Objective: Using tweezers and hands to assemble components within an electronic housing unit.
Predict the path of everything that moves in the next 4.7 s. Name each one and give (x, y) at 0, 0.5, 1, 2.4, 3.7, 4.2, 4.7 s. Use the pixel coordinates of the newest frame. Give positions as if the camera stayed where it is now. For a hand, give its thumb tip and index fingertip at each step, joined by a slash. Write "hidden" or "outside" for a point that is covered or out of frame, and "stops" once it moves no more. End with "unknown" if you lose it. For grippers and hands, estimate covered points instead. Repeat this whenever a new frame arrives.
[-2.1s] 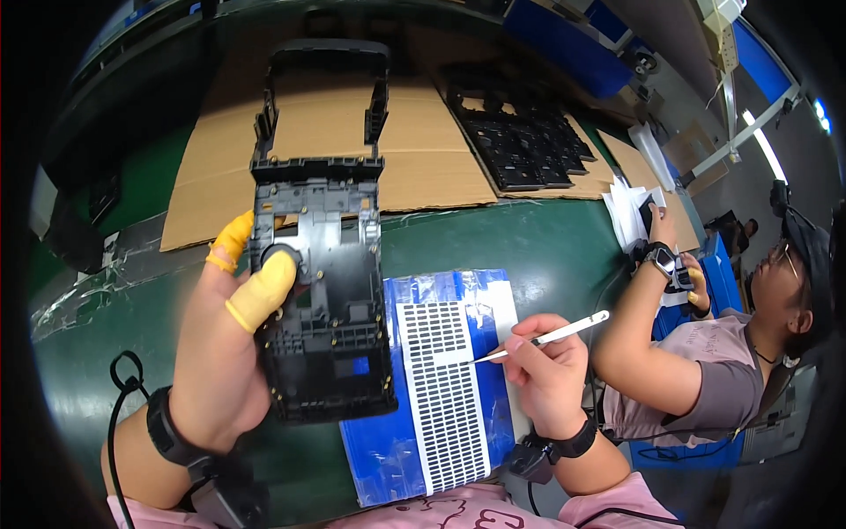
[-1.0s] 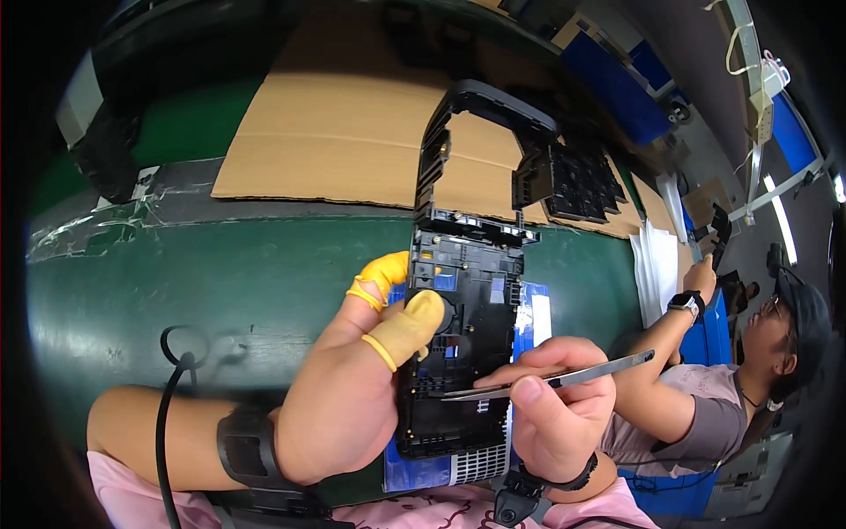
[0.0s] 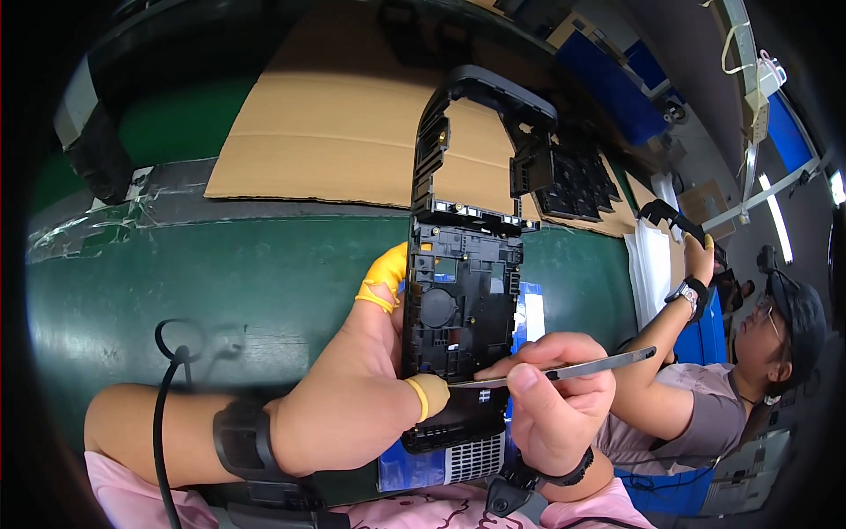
metal tweezers: (555, 373) (563, 348) (561, 348) (541, 349) (606, 388) (566, 359) (552, 348)
black plastic housing: (465, 271) (437, 223) (437, 240) (458, 291) hidden hidden hidden
black plastic housing: hidden hidden hidden hidden (481, 152) (469, 155) (459, 240)
left hand: (456, 398)/(440, 241) (388, 202)/(409, 171) (399, 222)/(405, 194) (437, 294)/(442, 248) (248, 34)/(236, 26) (455, 127)/(449, 111) (431, 247)/(407, 198)
right hand: (527, 372)/(534, 347) (544, 347)/(548, 330) (539, 348)/(542, 332) (512, 344)/(521, 323) (595, 383)/(599, 374) (540, 359)/(540, 344) (529, 344)/(528, 335)

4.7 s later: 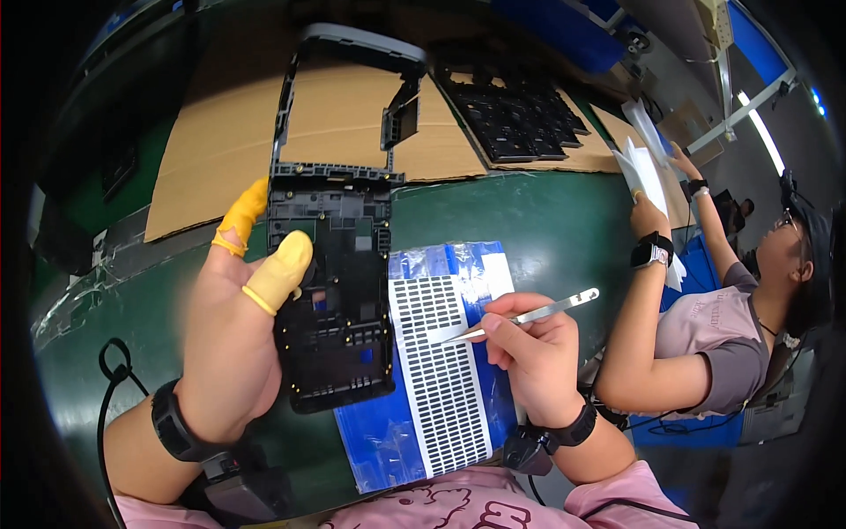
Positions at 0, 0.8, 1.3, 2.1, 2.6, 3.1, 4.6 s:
metal tweezers: (521, 319) (493, 347) (490, 339) (580, 327) (516, 317) (536, 318) (579, 299)
black plastic housing: (337, 227) (374, 259) (375, 252) (359, 220) (303, 201) (336, 222) (322, 196)
left hand: (305, 246)/(292, 195) (324, 264)/(334, 217) (338, 256)/(350, 211) (383, 349)/(318, 173) (248, 200)/(284, 158) (284, 218)/(315, 177) (299, 259)/(294, 168)
right hand: (491, 320)/(489, 309) (461, 372)/(455, 332) (454, 356)/(451, 323) (581, 319)/(579, 293) (488, 318)/(488, 305) (508, 320)/(507, 302) (578, 294)/(577, 271)

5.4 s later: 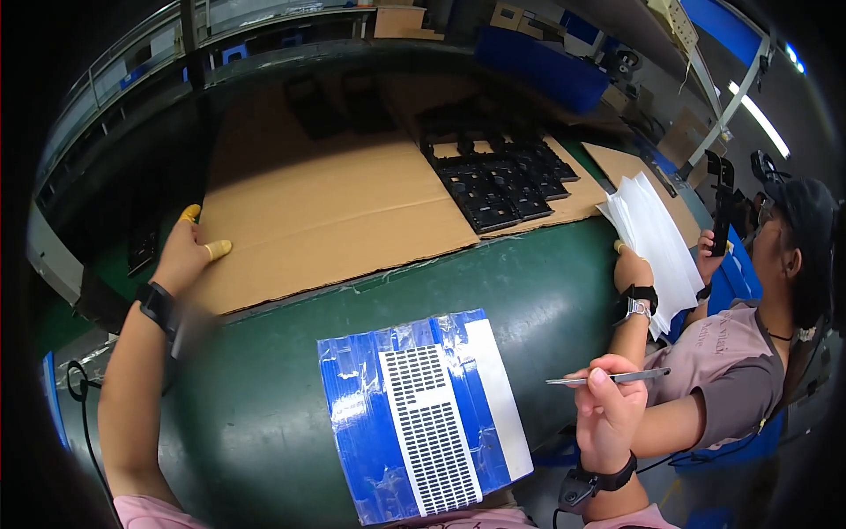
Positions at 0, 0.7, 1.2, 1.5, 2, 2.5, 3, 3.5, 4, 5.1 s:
metal tweezers: (608, 378) (608, 369) (569, 383) (502, 376) (486, 362) (484, 368) (445, 415) (444, 415) (445, 412) (489, 363)
black plastic housing: (313, 107) (304, 107) (354, 180) (329, 196) (324, 327) (328, 320) (351, 348) (338, 352) (337, 349) (299, 310)
left hand: (223, 246)/(201, 213) (320, 141)/(311, 134) (337, 183)/(321, 177) (296, 179)/(306, 176) (268, 329)/(304, 309) (286, 328)/(316, 305) (303, 353)/(348, 337) (302, 362)/(341, 339) (302, 362)/(340, 336) (253, 319)/(282, 284)
right hand: (599, 373)/(602, 360) (600, 366)/(600, 358) (549, 386)/(551, 373) (472, 380)/(472, 370) (457, 367)/(456, 359) (469, 370)/(469, 360) (420, 429)/(418, 405) (419, 422)/(421, 400) (421, 418)/(423, 399) (464, 367)/(462, 356)

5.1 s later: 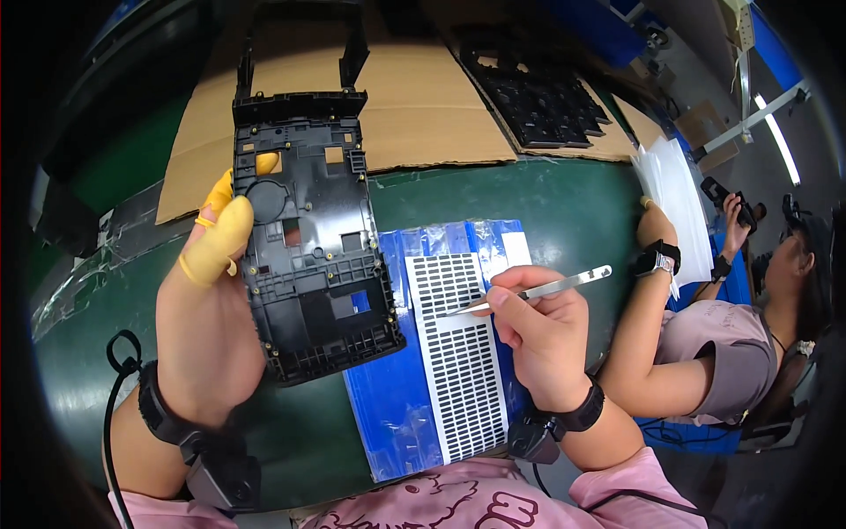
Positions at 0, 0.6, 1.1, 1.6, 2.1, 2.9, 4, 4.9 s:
metal tweezers: (529, 294) (556, 297) (505, 313) (492, 308) (496, 316) (620, 316) (549, 285) (563, 276)
black plastic housing: (309, 192) (364, 228) (393, 251) (386, 254) (385, 259) (293, 143) hidden hidden
black plastic housing: hidden hidden (399, 86) (399, 86) (399, 86) (399, 86) (405, 115) (419, 227)
left hand: (239, 201)/(285, 159) (316, 272)/(335, 212) (347, 317)/(365, 246) (349, 318)/(362, 251) (346, 329)/(364, 252) (267, 160)/(280, 121) (377, 79)/(378, 78) (320, 205)/(367, 202)
right hand: (499, 294)/(497, 281) (522, 304)/(520, 279) (466, 324)/(461, 292) (456, 312)/(455, 287) (464, 315)/(465, 292) (626, 311)/(624, 295) (520, 285)/(516, 277) (535, 274)/(533, 262)

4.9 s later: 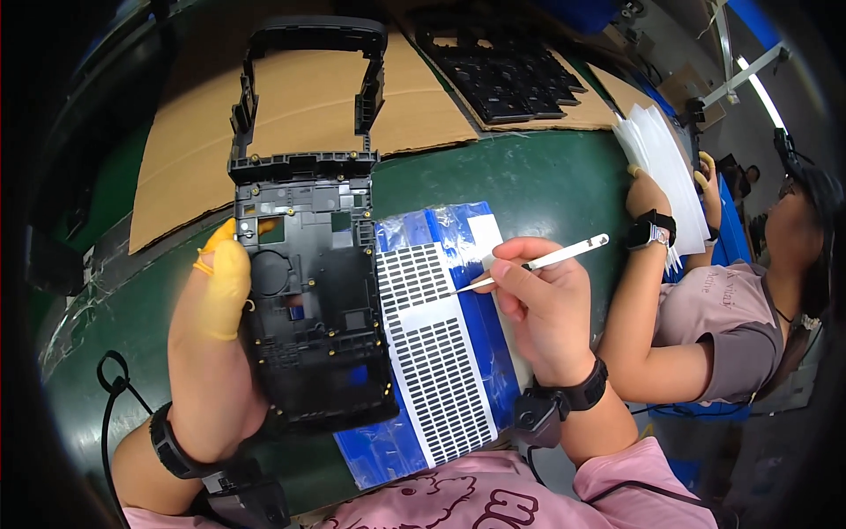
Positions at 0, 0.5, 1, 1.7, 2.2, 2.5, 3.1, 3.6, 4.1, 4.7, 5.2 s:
metal tweezers: (534, 264) (476, 365) (468, 363) (553, 268) (509, 269) (511, 283) (452, 319) (456, 308) (460, 302) (595, 284) (613, 292)
black plastic housing: (312, 238) (316, 276) (296, 267) (262, 224) (281, 250) (301, 263) (316, 287) (310, 274) (307, 263) (259, 228) hidden
left hand: (224, 227)/(288, 211) (259, 276)/(308, 247) (242, 267)/(314, 243) (310, 358)/(249, 184) (247, 260)/(274, 205) (273, 278)/(293, 220) (295, 312)/(326, 252) (297, 310)/(325, 244) (297, 310)/(323, 242) (266, 294)/(261, 189) (128, 97)/(115, 83)
right hand: (501, 265)/(499, 250) (438, 377)/(439, 349) (426, 375)/(432, 343) (531, 265)/(526, 243) (478, 272)/(475, 261) (491, 284)/(489, 264) (417, 331)/(413, 297) (417, 312)/(419, 289) (417, 314)/(416, 285) (575, 284)/(572, 262) (587, 291)/(587, 278)

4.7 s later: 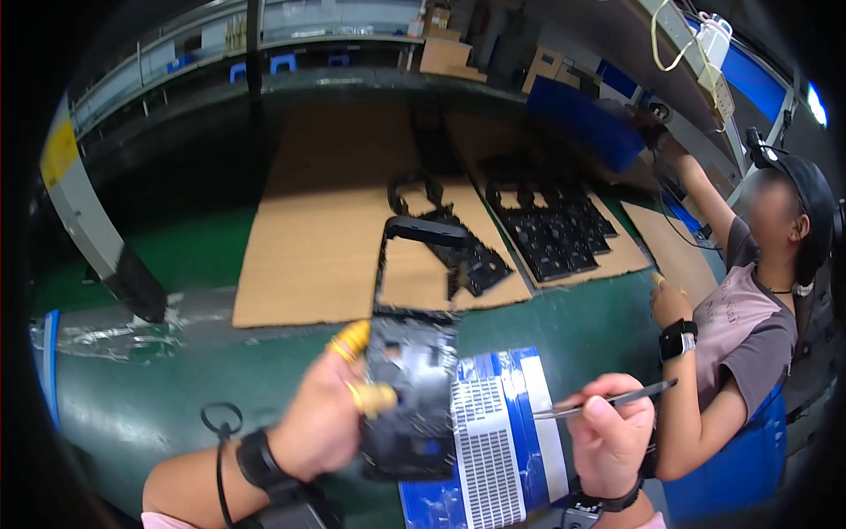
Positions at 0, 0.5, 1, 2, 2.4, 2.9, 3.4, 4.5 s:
metal tweezers: (605, 402) (624, 411) (563, 410) (548, 397) (564, 402) (510, 436) (508, 434) (540, 399)
black plastic housing: (456, 241) (456, 241) (445, 233) (421, 339) (422, 354) (429, 372) (423, 374) (411, 361)
left hand: (394, 397)/(396, 326) (244, 178)/(232, 156) (422, 222)/(415, 226) (365, 341)/(382, 328) (371, 360)/(396, 347) (381, 382)/(404, 363) (388, 388)/(404, 364) (365, 370)/(369, 310)
right hand: (593, 403)/(592, 391) (605, 410)/(605, 402) (534, 418)/(527, 408) (522, 399)/(521, 389) (539, 409)/(536, 397) (478, 443)/(479, 427) (478, 440)/(476, 420) (518, 400)/(517, 387)

